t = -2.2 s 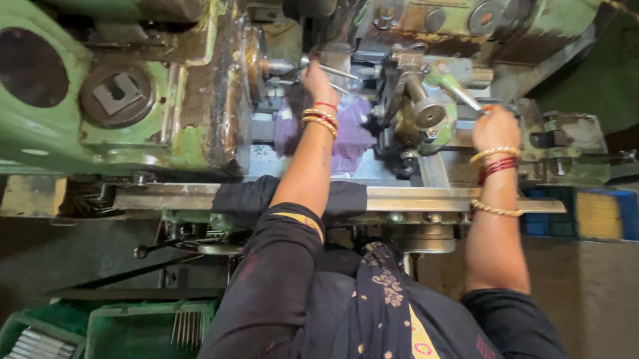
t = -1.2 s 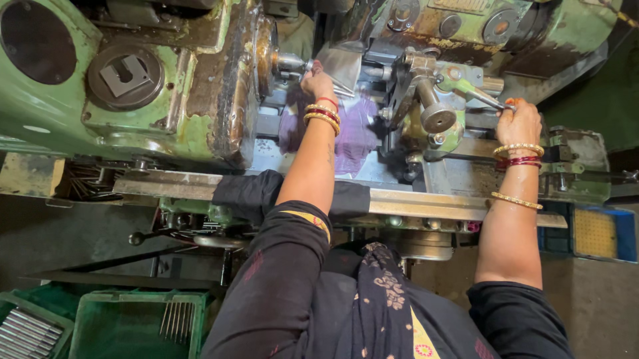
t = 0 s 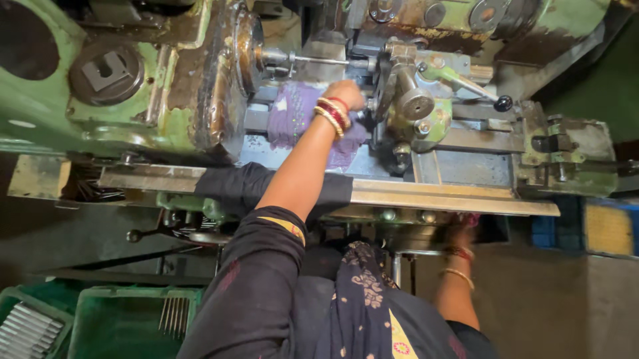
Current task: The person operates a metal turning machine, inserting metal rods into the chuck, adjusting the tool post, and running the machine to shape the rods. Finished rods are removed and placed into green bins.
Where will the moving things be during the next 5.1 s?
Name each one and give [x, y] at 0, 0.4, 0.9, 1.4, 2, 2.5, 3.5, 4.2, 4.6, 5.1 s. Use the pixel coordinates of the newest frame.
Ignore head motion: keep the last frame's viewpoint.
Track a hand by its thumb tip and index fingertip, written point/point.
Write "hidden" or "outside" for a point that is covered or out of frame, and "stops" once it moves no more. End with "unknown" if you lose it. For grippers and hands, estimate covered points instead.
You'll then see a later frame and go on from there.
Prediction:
steel rod: [279, 94] [203, 126] [174, 257] [199, 313] hidden hidden hidden hidden hidden hidden
steel rod: hidden hidden hidden hidden hidden hidden [215, 305] [308, 304] [240, 333] [236, 327]
metal ring drive dog: hidden [188, 131] [199, 236] [206, 309] [309, 220] [374, 230] [370, 260] [295, 272] [274, 306] [288, 340]
left hand: [358, 99]/[351, 94] [217, 144]/[193, 121] [181, 259]/[167, 255] [203, 314]/[198, 305] [241, 283]/[238, 283] [160, 345]/[156, 346] [212, 296]/[223, 291] [295, 280]/[296, 268] [266, 336]/[259, 326] [275, 347]/[264, 342]
right hand: [515, 225]/[517, 224] [487, 218]/[482, 216] [230, 234]/[232, 240] [208, 306]/[213, 315] [321, 229]/[320, 231] [385, 242]/[384, 244] [377, 261]/[375, 266] [312, 266]/[314, 271] [293, 293]/[302, 304] [292, 323]/[313, 339]

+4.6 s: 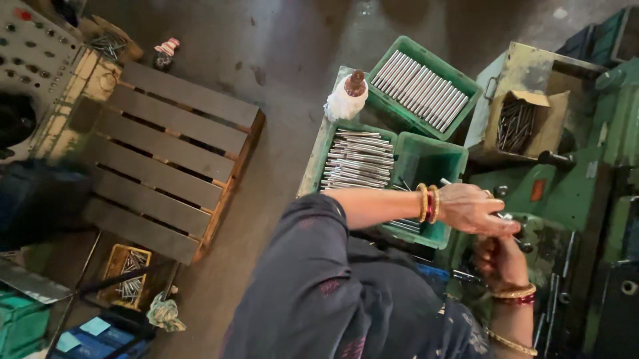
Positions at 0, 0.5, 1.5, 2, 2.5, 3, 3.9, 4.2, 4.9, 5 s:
steel rod: [471, 198] [475, 193] [427, 183] [414, 174] [415, 171] [419, 172] [490, 153] [582, 220] outside [634, 190]
metal ring drive dog: [505, 219] [483, 245] [426, 186] [413, 177] [413, 173] [416, 175] [495, 169] [575, 240] outside outside
small metal key wrench: hidden hidden hidden hidden hidden hidden [544, 250] [589, 278] hidden hidden
left hand: [497, 231]/[523, 229] [492, 243]/[494, 233] [440, 187]/[420, 184] [427, 175]/[409, 173] [425, 174]/[409, 170] [429, 172]/[412, 167] [515, 180]/[493, 163] [591, 256]/[580, 236] outside outside
right hand: [503, 224]/[491, 234] [481, 236]/[476, 259] [563, 303]/[550, 299] [565, 306]/[551, 303] [567, 300]/[552, 297] [556, 299]/[542, 296] [545, 243]/[535, 240] [588, 276]/[578, 269] outside outside

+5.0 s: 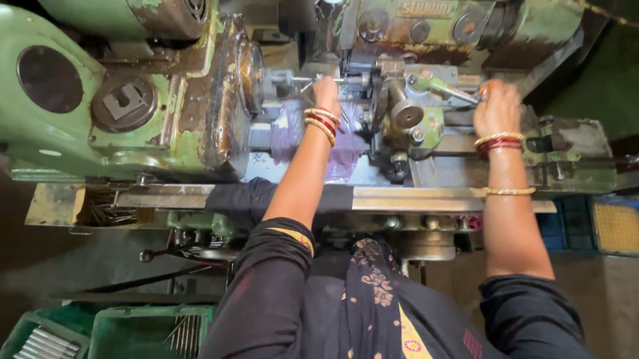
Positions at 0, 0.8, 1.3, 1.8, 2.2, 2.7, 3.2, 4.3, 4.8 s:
tailstock lever with black knob: [456, 92] [454, 93] [454, 92] [454, 93] [456, 93] [444, 90] [441, 90] [444, 82] [444, 87]
steel rod: [318, 79] [318, 79] [318, 79] [318, 79] [322, 80] [320, 77] [318, 81] [314, 91] [314, 92]
steel rod: [337, 108] [330, 86] [326, 84] [323, 87] [320, 91] hidden hidden [298, 75] [303, 75]
metal ring drive dog: [318, 80] [312, 71] [309, 70] [309, 71] [301, 75] [293, 74] [285, 73] stops
metal ring drive dog: [290, 79] [290, 79] [290, 79] [290, 79] [290, 79] [295, 67] hidden hidden hidden
left hand: [331, 77]/[334, 77] [321, 72]/[326, 75] [322, 72]/[327, 74] [322, 71]/[325, 74] [311, 70]/[317, 74] [302, 67]/[307, 69] [293, 67]/[299, 71] [296, 67]/[304, 71] [295, 70]/[305, 71]
right hand: [488, 101]/[485, 90] [483, 110]/[481, 100] [484, 108]/[481, 102] [484, 107]/[482, 101] [483, 104]/[480, 103] [470, 114]/[471, 111] [471, 107]/[471, 107] [480, 95]/[481, 91] [479, 92]/[475, 94]

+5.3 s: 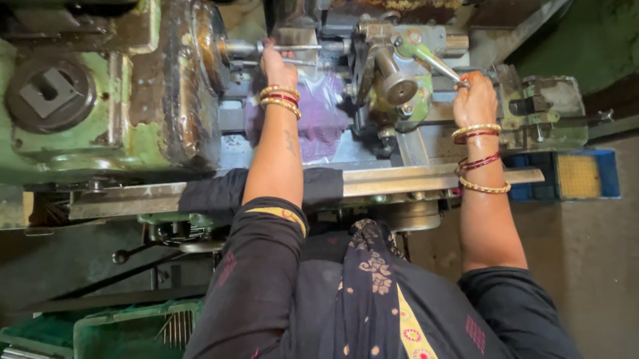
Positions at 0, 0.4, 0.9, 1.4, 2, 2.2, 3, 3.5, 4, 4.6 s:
tailstock lever with black knob: [440, 66] [461, 71] stops
steel rod: [290, 62] [280, 62] [215, 107] [58, 217] [196, 311] [197, 317] [244, 289] [193, 264] [197, 267] hidden
metal ring drive dog: hidden hidden hidden [31, 240] [204, 311] [190, 332] [315, 221] [419, 284] [418, 282] [396, 260]
left hand: [268, 36]/[272, 36] [266, 43]/[272, 43] [333, 70]/[331, 69] [67, 226]/[49, 219] [215, 300]/[196, 293] [219, 304]/[198, 296] [253, 294]/[251, 282] [195, 269]/[197, 266] [195, 269]/[200, 267] [176, 292]/[173, 288]
right hand: [466, 85]/[464, 79] [502, 84]/[505, 64] [493, 174]/[492, 169] [404, 224]/[407, 212] [227, 267]/[227, 272] [235, 272]/[237, 281] [344, 223]/[342, 219] [442, 284]/[441, 286] [440, 276]/[437, 278] [424, 250]/[423, 252]

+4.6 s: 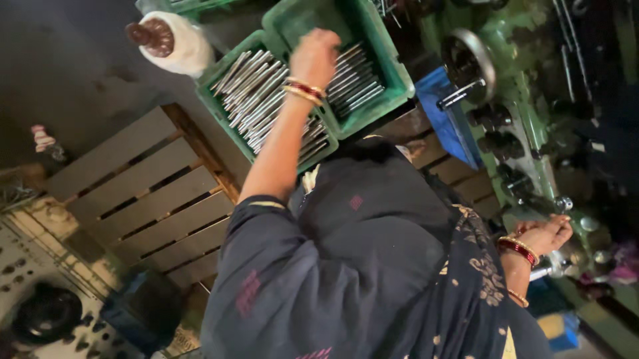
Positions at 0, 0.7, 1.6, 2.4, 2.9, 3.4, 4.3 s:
steel rod: hidden [243, 98] [396, 69] [485, 70] [445, 79] [441, 62] [381, 110]
metal ring drive dog: [563, 204] [547, 182] [474, 62] [491, 62] [447, 123] [465, 114] [397, 125]
left hand: [329, 53]/[333, 46] [252, 102]/[239, 99] [407, 67]/[416, 49] [502, 66]/[504, 45] [477, 126]/[472, 114] [476, 112]/[455, 104] [419, 125]/[394, 120]
right hand: [576, 216]/[565, 217] [558, 194]/[549, 197] [484, 77]/[469, 86] [503, 71]/[490, 74] [443, 109]/[432, 131] [479, 79]/[466, 85] [419, 117]/[419, 117]

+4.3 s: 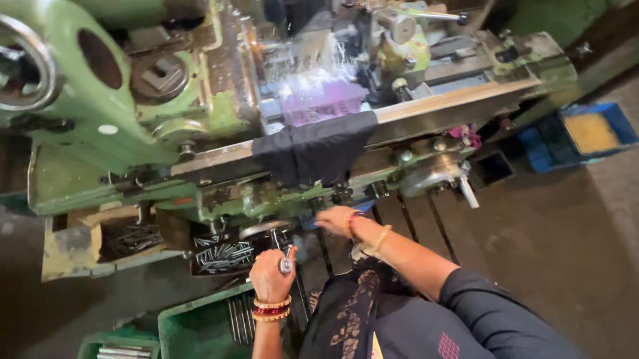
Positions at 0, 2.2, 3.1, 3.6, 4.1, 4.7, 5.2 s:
tailstock lever with black knob: [435, 16] [435, 16] [435, 16] [435, 16] [435, 16] [461, 5] [461, 25]
steel rod: hidden [341, 7] [341, 7] [341, 7] [341, 7] [341, 7] [362, 5]
steel rod: [268, 273] [362, 256] [332, 253] [297, 244] [327, 152] [322, 60] hidden
metal ring drive dog: hidden [326, 5] [326, 5] [326, 5] [326, 5] [326, 5] outside
metal ring drive dog: [286, 265] [376, 241] [349, 243] [316, 238] [344, 166] [325, 49] hidden
left hand: [295, 250]/[281, 266] [381, 227]/[374, 244] [356, 227]/[345, 243] [326, 226]/[313, 238] [375, 150]/[345, 157] [332, 44]/[336, 52] [319, 39]/[321, 42]
right hand: [318, 224]/[322, 222] outside/[548, 1] [481, 48]/[478, 52] outside/[546, 16] outside/[540, 1] [493, 12]/[489, 4] [484, 32]/[485, 28]

